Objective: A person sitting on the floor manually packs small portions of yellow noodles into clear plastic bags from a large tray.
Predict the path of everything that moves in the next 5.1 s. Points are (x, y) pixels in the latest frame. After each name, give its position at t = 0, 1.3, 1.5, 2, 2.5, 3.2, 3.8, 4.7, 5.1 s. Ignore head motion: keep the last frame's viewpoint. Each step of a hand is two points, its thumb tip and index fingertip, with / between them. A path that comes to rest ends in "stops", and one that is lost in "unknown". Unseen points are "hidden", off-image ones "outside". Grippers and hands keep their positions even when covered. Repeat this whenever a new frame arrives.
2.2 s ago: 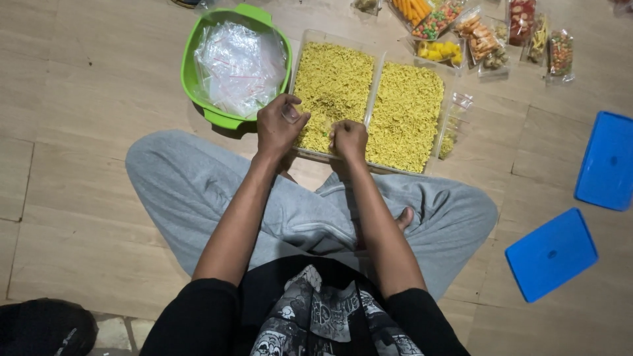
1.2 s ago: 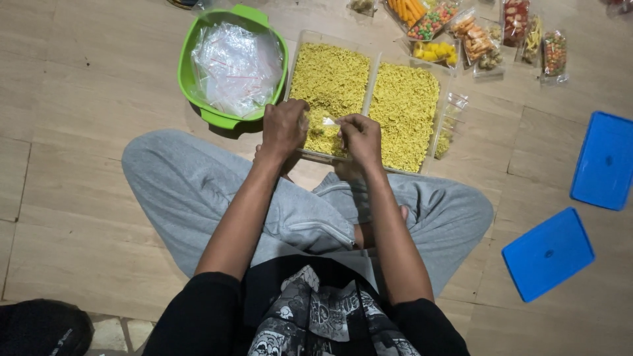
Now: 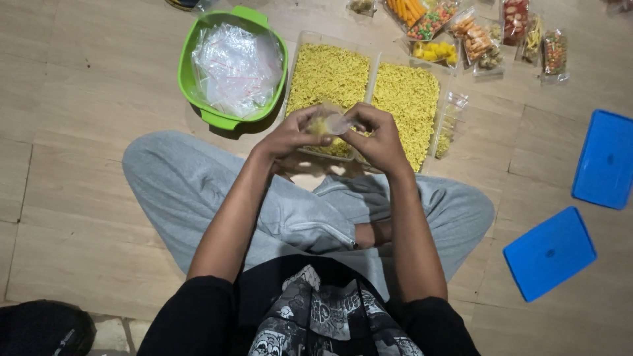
small clear plastic bag: (321, 126) (297, 108) (310, 120) (318, 130) (311, 126) (298, 113) (296, 115) (316, 115) (299, 105)
clear plastic spoon: (341, 124) (359, 105) (359, 108) (328, 108) (324, 105) (335, 124) (325, 124) (342, 104) (340, 116)
left hand: (330, 145)/(339, 113) (320, 120)/(308, 107) (329, 128)/(326, 113) (329, 143)/(325, 125) (330, 129)/(321, 115) (310, 117)/(301, 102) (302, 121)/(296, 107) (331, 120)/(329, 101) (316, 102)/(310, 88)
right hand: (333, 130)/(338, 125) (354, 117)/(355, 114) (348, 117)/(353, 126) (330, 120)/(337, 118) (325, 117)/(329, 121) (342, 127)/(342, 130) (333, 125)/(328, 128) (358, 111)/(349, 106) (351, 125)/(347, 121)

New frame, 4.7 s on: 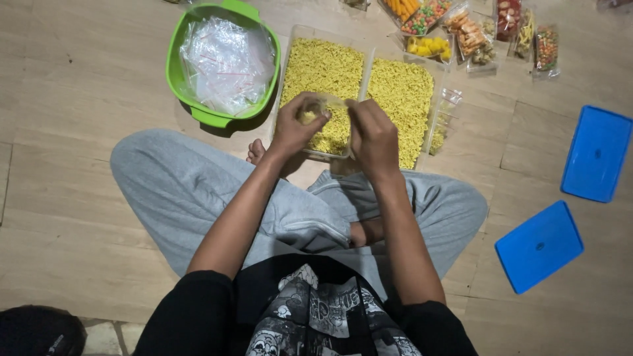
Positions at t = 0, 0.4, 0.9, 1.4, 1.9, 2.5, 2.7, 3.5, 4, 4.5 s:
small clear plastic bag: (311, 112) (294, 102) (290, 104) (290, 111) (297, 115) (303, 108) (300, 108) (283, 107) (288, 107) (303, 120)
clear plastic spoon: (337, 101) (335, 112) (321, 120) (319, 120) (325, 115) (339, 98) (342, 113) (319, 117) (316, 121) (332, 118)
left hand: (326, 116)/(324, 97) (310, 99)/(305, 84) (309, 101)/(300, 85) (302, 112)/(299, 96) (303, 124)/(302, 106) (320, 111)/(317, 100) (316, 107)/(310, 92) (299, 104)/(291, 92) (299, 112)/(293, 99) (306, 132)/(305, 113)
right hand: (354, 109)/(345, 103) (346, 121)/(342, 117) (329, 122)/(323, 123) (328, 121)/(323, 122) (343, 123)/(335, 121) (361, 111)/(350, 103) (354, 123)/(347, 118) (327, 120)/(320, 120) (327, 124)/(321, 123) (350, 125)/(342, 119)

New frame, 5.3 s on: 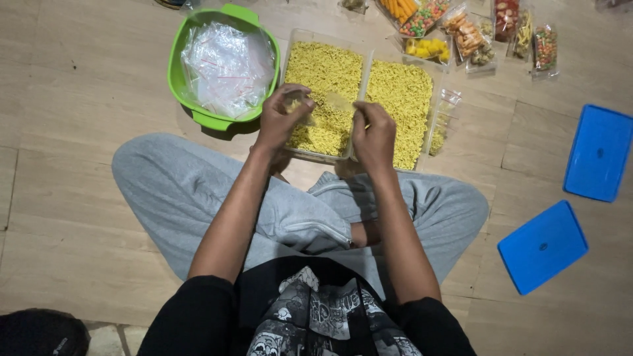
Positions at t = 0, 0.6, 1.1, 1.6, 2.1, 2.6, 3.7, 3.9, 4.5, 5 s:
small clear plastic bag: (296, 105) (285, 106) (279, 110) (282, 110) (295, 121) (292, 108) (277, 108) (279, 110) (302, 121) (307, 115)
clear plastic spoon: (340, 102) (323, 121) (319, 122) (316, 121) (327, 116) (342, 102) (318, 122) (315, 120) (333, 118) (342, 101)
left hand: (316, 102)/(308, 90) (302, 106)/(293, 96) (293, 111)/(287, 101) (290, 116)/(286, 105) (301, 129)/(298, 112) (311, 105)/(303, 95) (294, 101)/(287, 99) (296, 106)/(287, 100) (313, 128)/(306, 114) (320, 130)/(316, 96)
right hand: (359, 113)/(352, 107) (333, 127)/(330, 128) (327, 122)/(319, 125) (330, 126)/(325, 126) (344, 119)/(336, 117) (357, 112)/(350, 108) (324, 126)/(319, 127) (325, 128)/(320, 129) (344, 120)/(341, 121) (360, 107)/(354, 103)

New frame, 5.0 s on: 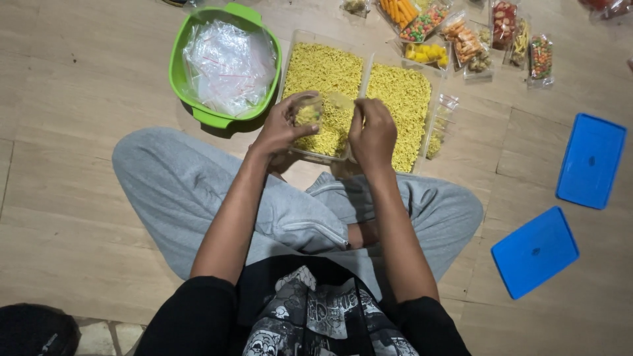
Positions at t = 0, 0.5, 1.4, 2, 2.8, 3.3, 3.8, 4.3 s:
small clear plastic bag: (307, 114) (312, 122) (315, 109) (345, 133) (441, 150) (436, 157) stops
clear plastic spoon: (342, 102) (322, 108) (318, 97) (327, 129) (317, 126) stops
left hand: (319, 129)/(316, 96) (328, 136)/(326, 103) (336, 120)/(320, 120) (323, 145)/(326, 118) (312, 129)/(314, 120) stops
right hand: (359, 108)/(353, 104) (321, 117)/(322, 108) (325, 108)/(328, 97) (360, 131)/(360, 127) (455, 148)/(458, 143) (440, 146)/(442, 142) (440, 149)/(444, 147) (435, 145)/(456, 140)

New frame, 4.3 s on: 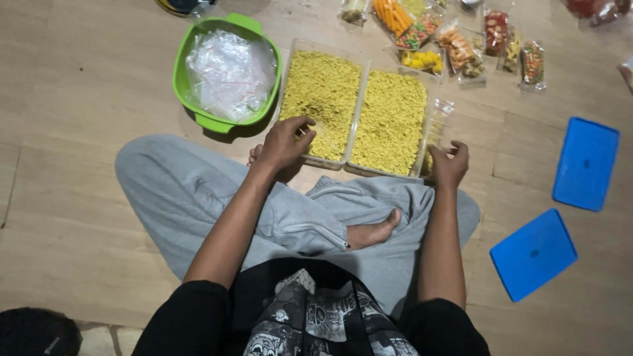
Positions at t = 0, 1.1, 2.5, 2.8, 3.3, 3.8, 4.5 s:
small clear plastic bag: hidden (261, 99) (321, 158) (320, 157) stops
left hand: (314, 133)/(315, 123) (274, 97)/(271, 87) (318, 156)/(323, 128) (318, 153)/(323, 131) (313, 155)/(324, 137) (319, 153)/(323, 139) (314, 158)/(326, 141)
right hand: (433, 147)/(453, 142) (399, 150)/(401, 141) (328, 155)/(326, 146) (315, 162)/(321, 148) (314, 163)/(316, 147) (315, 161)/(314, 149) (320, 158)/(320, 146)

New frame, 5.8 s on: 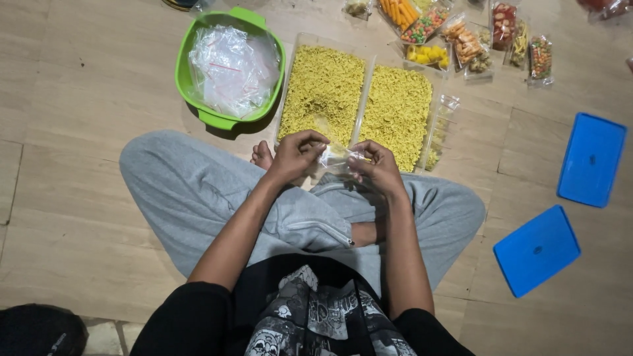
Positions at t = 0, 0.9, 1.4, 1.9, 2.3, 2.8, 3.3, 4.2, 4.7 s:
clear plastic spoon: (322, 126) (322, 126) (322, 126) (324, 125) (325, 123) (319, 125) (321, 124) (347, 127) (367, 104)
small clear plastic bag: (337, 159) (336, 158) (322, 158) (299, 119) (291, 124) (292, 128) (288, 125) (325, 127) (317, 116)
left hand: (324, 145)/(329, 138) (329, 157)/(327, 125) (337, 169)/(338, 142) (316, 127)/(306, 97) (300, 132)/(295, 103) (305, 146)/(298, 112) (299, 140)/(298, 109) (333, 144)/(339, 103) (330, 104)/(318, 87)
right hand: (345, 162)/(351, 149) (351, 147)/(353, 150) (327, 151)/(329, 149) (332, 136)/(337, 131) (337, 131)/(338, 131) (327, 128)/(325, 131) (326, 128)/(322, 129) (359, 130)/(356, 132) (386, 117)/(380, 112)

